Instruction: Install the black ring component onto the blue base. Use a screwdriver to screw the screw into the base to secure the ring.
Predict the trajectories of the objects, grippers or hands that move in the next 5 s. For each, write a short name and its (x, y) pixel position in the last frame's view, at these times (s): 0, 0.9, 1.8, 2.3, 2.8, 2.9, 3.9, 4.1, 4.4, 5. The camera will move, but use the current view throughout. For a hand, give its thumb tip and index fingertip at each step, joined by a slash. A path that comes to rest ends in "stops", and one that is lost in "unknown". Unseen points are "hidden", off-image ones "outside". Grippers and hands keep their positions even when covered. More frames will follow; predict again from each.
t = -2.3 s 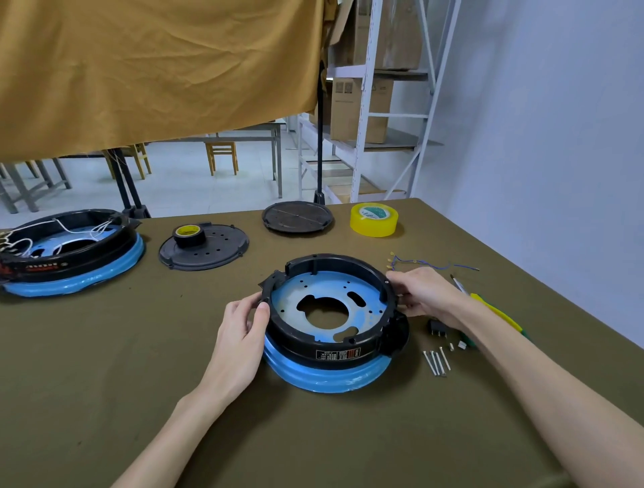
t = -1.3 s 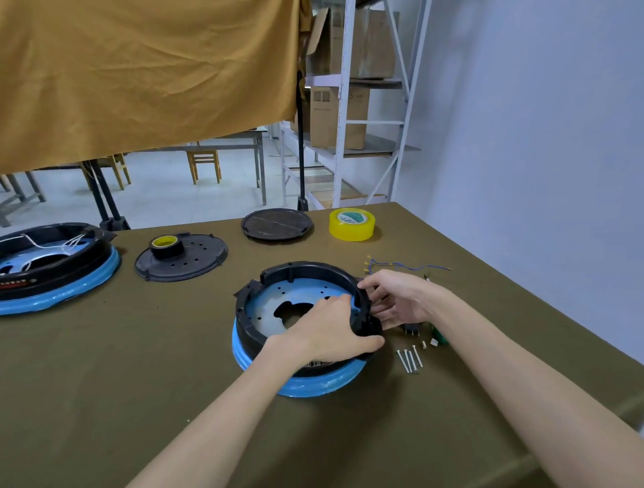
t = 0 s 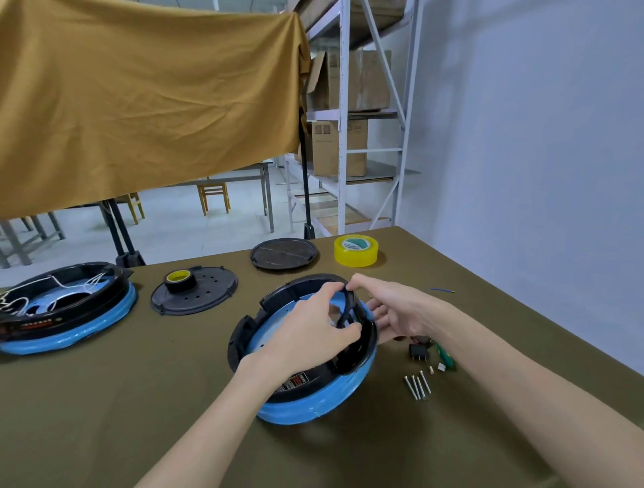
blue round metal base: (307, 362) (302, 344) (295, 369) (308, 349) (314, 339) (313, 339) (331, 353) stops
black plastic ring: (300, 338) (225, 366) (273, 431) (291, 414) (301, 402) (301, 406) (276, 401) (275, 397) (275, 398) (292, 405)
long silver screw: (412, 387) (412, 387) (412, 387) (412, 387) (405, 382) (407, 380) (282, 323) (274, 315) (270, 319) hidden
left hand: (359, 321)/(346, 278) (268, 272)/(262, 282) (233, 349)/(246, 348) (252, 340)/(260, 346) (259, 344)/(260, 348) (259, 347)/(260, 351) (275, 327)/(280, 342) (271, 311)/(282, 335) (267, 305)/(281, 334) (263, 303)/(276, 337)
right hand: (345, 290)/(354, 309) (266, 252)/(262, 254) (257, 367)/(252, 337) (326, 312)/(322, 300) (402, 382)/(420, 373) (404, 378)/(419, 371) (287, 314)/(286, 313) (281, 309)/(278, 309) (275, 312)/(271, 312) (277, 320)/(269, 321)

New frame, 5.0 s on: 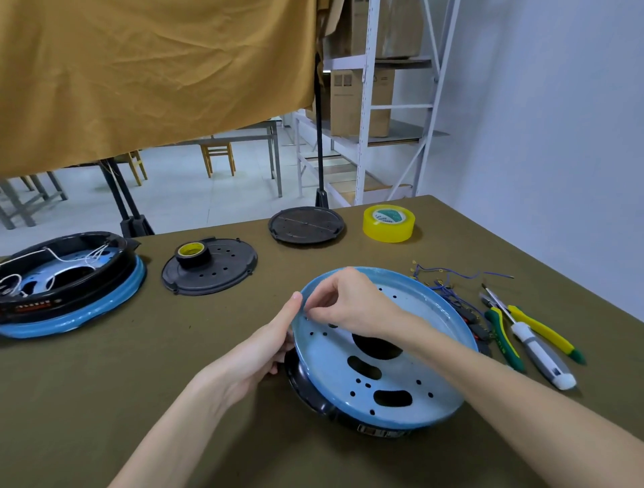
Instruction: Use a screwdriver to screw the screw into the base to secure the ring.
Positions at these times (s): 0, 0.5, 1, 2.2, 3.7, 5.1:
black plastic ring: (337, 413) (344, 418) (342, 414) (356, 410) (351, 417) (357, 422)
grey and white screwdriver: (533, 344) (533, 344) (533, 344) (509, 315) (343, 240) (322, 245)
left hand: (299, 292)/(311, 328) (299, 298)/(310, 336) (301, 297)/(306, 339) (307, 321)/(314, 332) (300, 312)/(316, 347) (305, 319)/(313, 351)
right hand: (315, 312)/(305, 312) (307, 315)/(310, 327) (312, 315)/(305, 319) (512, 319)/(535, 313) (345, 205)/(350, 207) (304, 217)/(323, 207)

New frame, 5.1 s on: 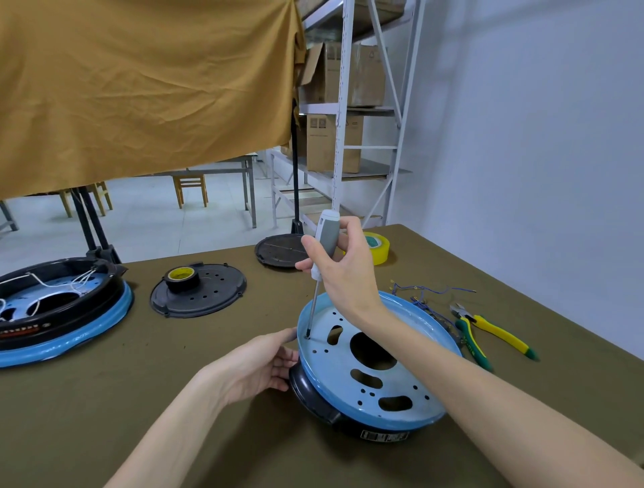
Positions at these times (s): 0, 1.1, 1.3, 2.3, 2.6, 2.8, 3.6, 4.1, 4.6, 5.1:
black plastic ring: (352, 425) (364, 440) (366, 441) (364, 443) (359, 431) (359, 427) (364, 430) (364, 438) stops
grey and white screwdriver: (322, 260) (321, 282) (318, 285) (327, 285) (341, 282) (348, 278) (333, 273) (332, 277) (333, 280) (330, 285)
left hand: (301, 331)/(309, 362) (305, 334)/(303, 381) (305, 334)/(305, 379) (304, 334)/(301, 381) (284, 351)/(304, 377) (291, 377)/(307, 371) (298, 377)/(308, 376) (298, 376)/(311, 378) (299, 377)/(311, 380) (299, 383)/(311, 384)
right hand: (306, 236)/(321, 228) (308, 252)/(323, 250) (296, 259)/(315, 250) (308, 255)/(327, 254) (330, 256)/(348, 255) (348, 264)/(353, 249) (319, 248)/(328, 228) (315, 246)/(332, 237) (317, 250)/(328, 221) (325, 269)/(322, 236)

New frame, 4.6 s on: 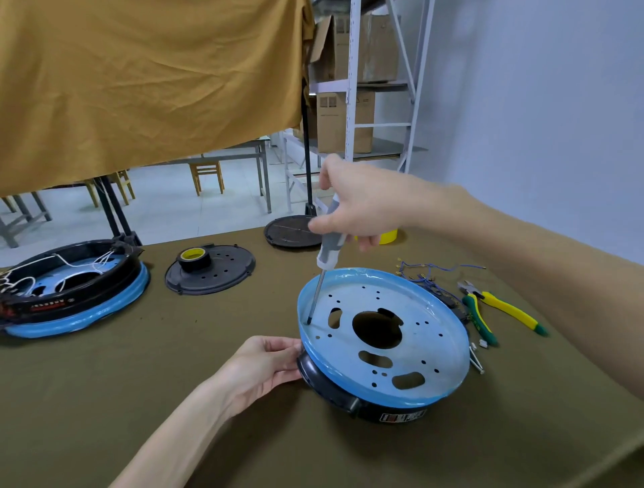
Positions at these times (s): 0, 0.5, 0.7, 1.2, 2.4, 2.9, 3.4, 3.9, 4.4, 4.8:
black plastic ring: (364, 407) (363, 410) (362, 413) (359, 414) (356, 414) (355, 415) stops
grey and white screwdriver: (329, 254) (326, 258) (325, 263) (318, 272) (312, 272) (315, 270) (312, 271) (315, 270) stops
left hand: (301, 348)/(313, 352) (301, 354)/(313, 355) (291, 329)/(309, 359) (311, 324)/(307, 359) (304, 321)/(304, 361) stops
right hand: (312, 223)/(324, 194) (320, 242)/(318, 210) (308, 246)/(317, 220) (291, 243)/(310, 224) (290, 239)/(306, 230) (295, 243)/(311, 232) (292, 243)/(308, 227) (292, 241)/(310, 233) (301, 242)/(313, 233) (296, 243)/(309, 224)

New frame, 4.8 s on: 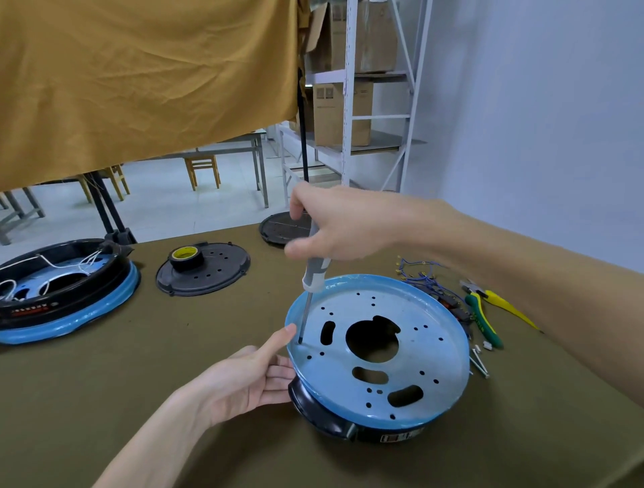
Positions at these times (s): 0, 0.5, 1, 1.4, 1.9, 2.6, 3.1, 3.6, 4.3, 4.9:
blue round metal base: (377, 348) (377, 348) (378, 348) (377, 347) (365, 355) (352, 365) (353, 364) (357, 369) (341, 353) (330, 344)
black plastic ring: (352, 428) (353, 428) (355, 427) (357, 426) (347, 435) (332, 448) (331, 451) (334, 459) (322, 431) (322, 418)
grey and white screwdriver: (315, 274) (310, 273) (308, 272) (306, 272) (284, 280) (265, 292) (265, 290) (260, 290) (379, 266) (411, 290)
left hand: (300, 330)/(304, 369) (299, 330)/(303, 370) (300, 329)/(302, 369) (299, 326)/(297, 367) (292, 340)/(293, 378) (270, 348)/(274, 386) (268, 346)/(273, 387) (268, 349)/(279, 383) (261, 333)/(275, 347) (257, 349)/(270, 333)
right hand: (290, 244)/(304, 223) (288, 233)/(309, 231) (294, 254)/(297, 236) (284, 248)/(304, 230) (268, 262)/(275, 236) (256, 273)/(264, 247) (258, 270)/(288, 264) (245, 279)/(257, 253) (380, 260)/(370, 269) (398, 309)/(402, 308)

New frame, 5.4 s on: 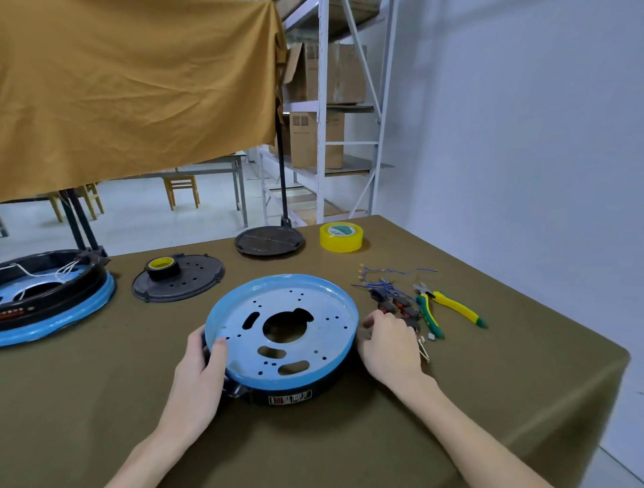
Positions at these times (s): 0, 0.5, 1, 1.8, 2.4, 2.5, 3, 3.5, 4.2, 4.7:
blue round metal base: (283, 330) (282, 330) (283, 331) (230, 288) (276, 369) (282, 371) (287, 375) (287, 376) (281, 373) (221, 261)
black plastic ring: (277, 393) (277, 393) (276, 394) (253, 289) (273, 348) (279, 354) (284, 359) (283, 360) (276, 358) (249, 271)
grey and white screwdriver: (368, 316) (374, 348) stops
long silver screw: hidden hidden (387, 309) (302, 264) (235, 307) (226, 309) (223, 308) hidden hidden hidden
left hand: (219, 336)/(223, 322) (221, 335)/(214, 313) (263, 409)/(254, 368) (195, 255)/(200, 284) (200, 322)/(223, 337) (203, 321)/(229, 335) (210, 322)/(234, 339) (210, 322)/(234, 341) (212, 324)/(234, 336) (246, 257)/(235, 227)
right hand: (360, 324)/(365, 322) (425, 336)/(420, 331) (392, 308)/(388, 309) (310, 265)/(304, 259) (243, 301)/(239, 299) (232, 299)/(229, 300) (229, 300)/(222, 303) (232, 305)/(221, 306) (225, 302)/(224, 316) (274, 228)/(265, 236)

